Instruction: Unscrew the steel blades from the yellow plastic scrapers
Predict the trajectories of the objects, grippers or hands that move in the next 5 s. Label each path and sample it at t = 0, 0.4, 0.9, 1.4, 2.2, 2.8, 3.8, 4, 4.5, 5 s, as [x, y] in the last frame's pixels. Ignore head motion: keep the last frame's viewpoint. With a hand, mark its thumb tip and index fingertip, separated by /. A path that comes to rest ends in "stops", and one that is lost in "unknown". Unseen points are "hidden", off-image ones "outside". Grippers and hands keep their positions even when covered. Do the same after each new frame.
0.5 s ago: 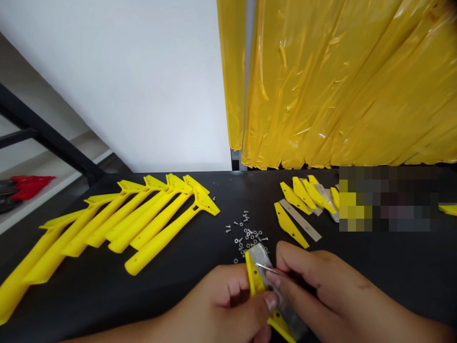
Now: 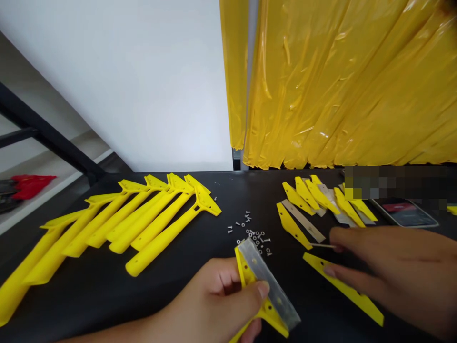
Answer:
yellow scraper handle with steel blade: [261, 296] [260, 295] [261, 300] [261, 301] [253, 290] [248, 282] [256, 292] [253, 264] [235, 267] [232, 263]
yellow plastic blade cover plate: [343, 289] [334, 280] [305, 300] [294, 299] [269, 268] [264, 258] [268, 281] [262, 251] [245, 246] [240, 240]
small screwdriver: [327, 246] [307, 257] [296, 260] [293, 245] [285, 255] [279, 262] [287, 277] [305, 241] [340, 230] [288, 262]
left hand: [279, 279]/[262, 323] [277, 276]/[269, 307] [281, 284]/[274, 314] [285, 292]/[265, 332] [271, 267]/[266, 309] [257, 257]/[266, 289] [237, 292]/[272, 243] [254, 272]/[237, 216] [251, 245]/[246, 282] [249, 239]/[239, 277]
right hand: [332, 264]/[329, 254] [315, 269]/[324, 274] [293, 278]/[273, 246] [286, 273]/[275, 257] [283, 277]/[308, 303] [270, 275]/[295, 304] [275, 316]/[284, 326] [280, 264]/[286, 278] [296, 228]/[281, 231] [294, 248]/[266, 239]

